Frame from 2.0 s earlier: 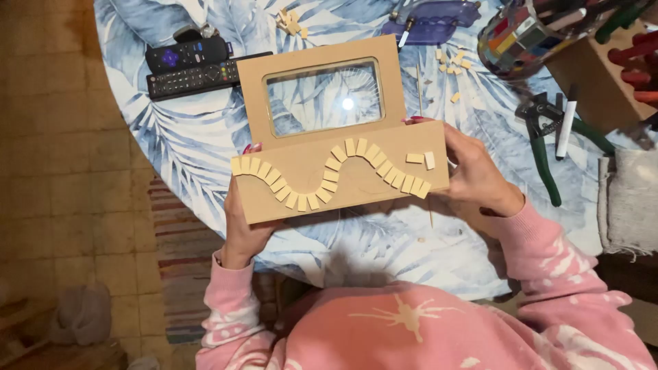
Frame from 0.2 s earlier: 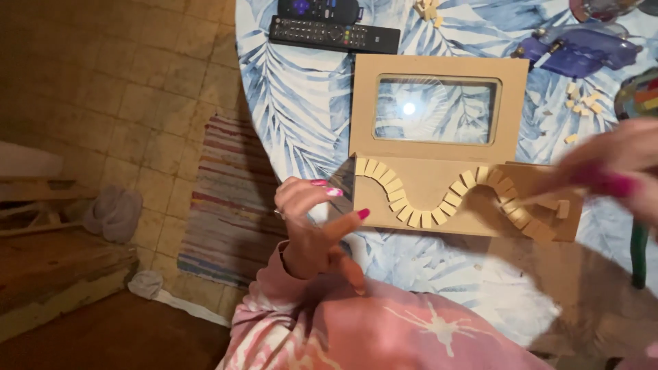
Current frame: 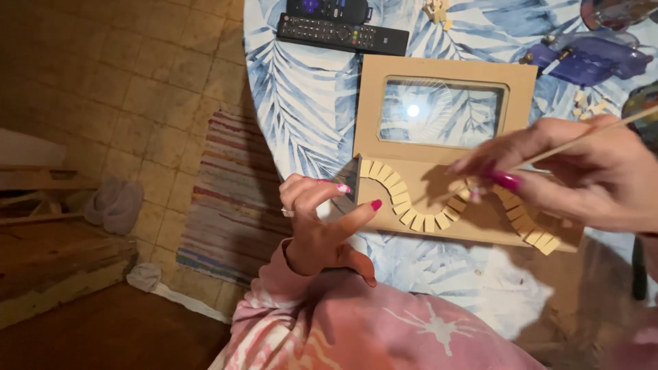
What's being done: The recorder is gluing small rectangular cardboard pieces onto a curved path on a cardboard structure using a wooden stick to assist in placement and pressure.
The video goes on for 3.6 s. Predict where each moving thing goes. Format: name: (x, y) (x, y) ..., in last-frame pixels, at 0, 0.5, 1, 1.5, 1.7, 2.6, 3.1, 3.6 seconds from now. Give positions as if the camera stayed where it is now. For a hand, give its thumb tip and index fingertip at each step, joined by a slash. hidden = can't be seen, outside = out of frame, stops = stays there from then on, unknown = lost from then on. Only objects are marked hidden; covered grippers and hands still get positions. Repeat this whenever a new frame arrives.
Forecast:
thin wooden stick: (550, 153) (515, 158) (515, 147) (512, 147) (513, 147) (519, 145) (519, 146) (519, 153)
left hand: (382, 285)/(374, 209) (381, 281)/(370, 206) (382, 279)/(369, 201) (382, 275)/(368, 199) (382, 273)/(368, 199) (383, 273)/(370, 202) (384, 269)/(370, 200) (381, 276)/(371, 205)
right hand: (519, 170)/(503, 174) (476, 181)/(472, 182) (475, 164)/(458, 155) (471, 166)/(454, 153) (469, 166)/(453, 153) (479, 167)/(467, 160) (478, 167)/(464, 160) (479, 176)/(472, 172)

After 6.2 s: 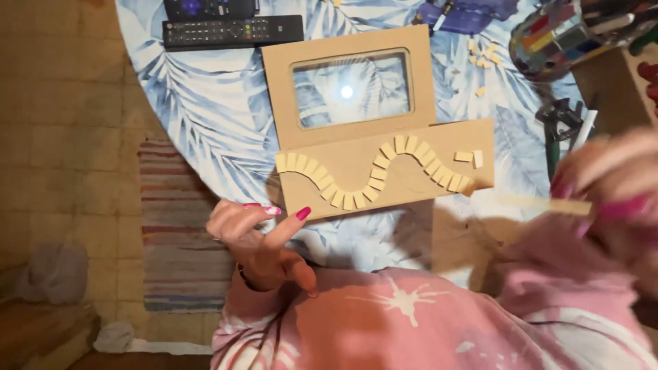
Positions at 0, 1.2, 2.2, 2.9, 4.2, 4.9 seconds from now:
thin wooden stick: (550, 205) (433, 265) (435, 267) stops
left hand: (313, 290)/(303, 214) (333, 288)/(314, 219) (334, 285)/(313, 218) stops
right hand: (624, 233)/(590, 234) (386, 226)/(381, 222) stops

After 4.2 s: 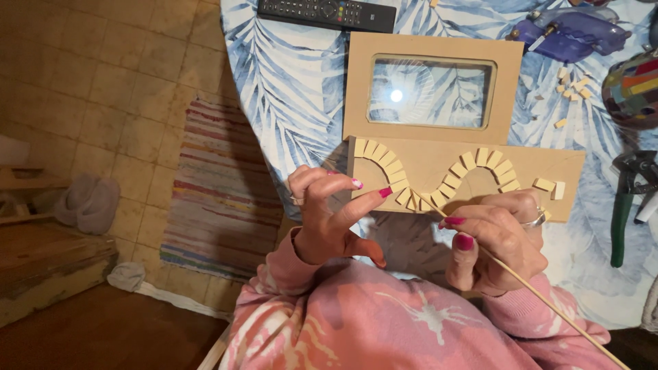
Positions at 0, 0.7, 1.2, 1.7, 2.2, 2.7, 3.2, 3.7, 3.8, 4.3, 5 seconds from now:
thin wooden stick: (516, 275) (517, 277) (524, 274) (526, 276) (527, 277) (527, 277) (540, 267) (541, 271) stops
left hand: (391, 264)/(380, 196) (390, 266)/(381, 197) (390, 289)/(391, 218) (393, 280)/(391, 209) (391, 275)/(392, 207) (390, 280)/(390, 212) (408, 287)/(408, 226) (409, 285)/(405, 220) stops
right hand: (462, 222)/(463, 219) (461, 222)/(463, 220) (473, 221)/(472, 219) (470, 222)/(467, 219) (470, 224)/(470, 221) (472, 225)/(472, 221) (483, 221)/(481, 220) stops

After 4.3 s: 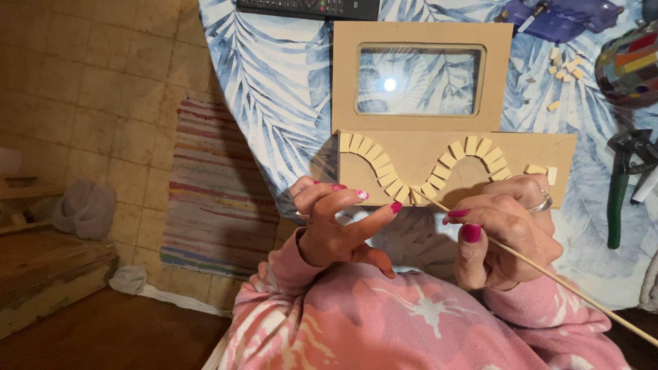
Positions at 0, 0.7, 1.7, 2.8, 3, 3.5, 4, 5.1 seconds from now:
thin wooden stick: (529, 262) (528, 264) (541, 260) (539, 260) (539, 261) (541, 262) (541, 264) (550, 250)
left hand: (400, 277)/(394, 212) (399, 276)/(392, 213) (416, 279)/(413, 218) (416, 271)/(410, 215) (414, 271)/(409, 215) (412, 270)/(410, 215) (412, 271)/(408, 214) (433, 269)/(426, 214)
right hand: (468, 214)/(466, 213) (468, 216)/(466, 213) (478, 211)/(479, 211) (480, 217)/(477, 217) (480, 218)/(478, 218) (480, 218)/(477, 219) (480, 218)/(477, 219) (491, 204)/(488, 203)

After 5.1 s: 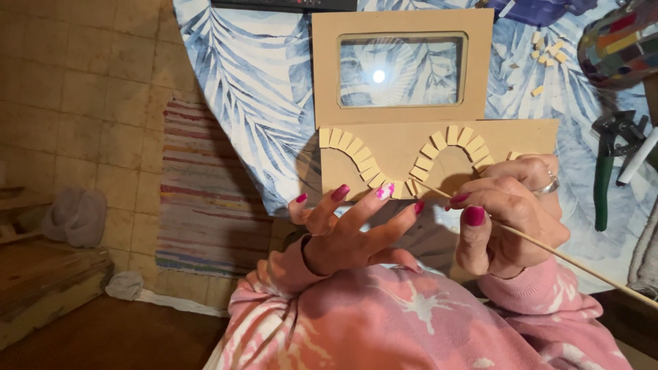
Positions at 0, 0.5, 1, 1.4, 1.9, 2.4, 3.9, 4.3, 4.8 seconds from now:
thin wooden stick: (533, 242) (535, 240) (534, 243) (536, 245) (544, 239) (567, 247) (581, 184) (568, 194) (565, 193)
left hand: (421, 265)/(411, 209) (419, 256)/(413, 196) (416, 257)/(408, 200) (416, 256)/(408, 201) (418, 263)/(409, 209) (395, 280)/(370, 259) (400, 251)/(367, 194) (455, 236)/(394, 163) (456, 238)/(398, 167)
right hand: (472, 197)/(470, 196) (475, 196)/(471, 197) (471, 198)/(466, 199) (471, 199)/(467, 202) (487, 198)/(484, 199) (525, 239)/(507, 218) (616, 185)/(568, 177) (527, 195)/(509, 175) (517, 188)/(499, 175)

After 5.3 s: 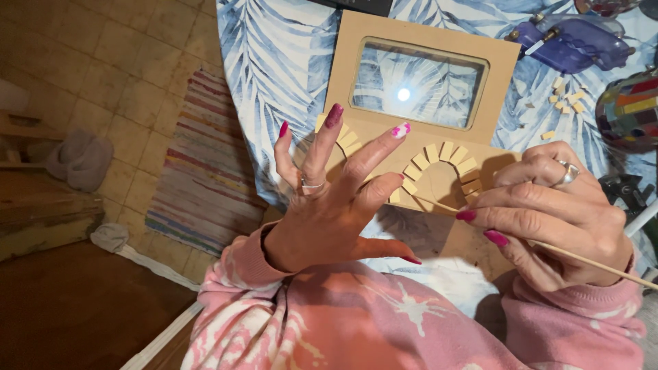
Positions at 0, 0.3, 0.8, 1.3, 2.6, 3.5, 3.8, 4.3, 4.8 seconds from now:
left hand: (419, 252)/(387, 177) (422, 254)/(386, 180) (421, 256)/(388, 181) (420, 255)/(390, 180) (420, 255)/(385, 181) (418, 253)/(386, 179) (418, 255)/(387, 179) (398, 261)/(385, 168) (398, 267)/(379, 174)
right hand: (493, 229)/(475, 209) (497, 227)/(486, 200) (490, 226)/(477, 203) (493, 227)/(476, 203) (490, 227)/(475, 203) (491, 230)/(476, 205) (493, 230)/(480, 204) (500, 235)/(486, 212) (510, 231)/(495, 205)

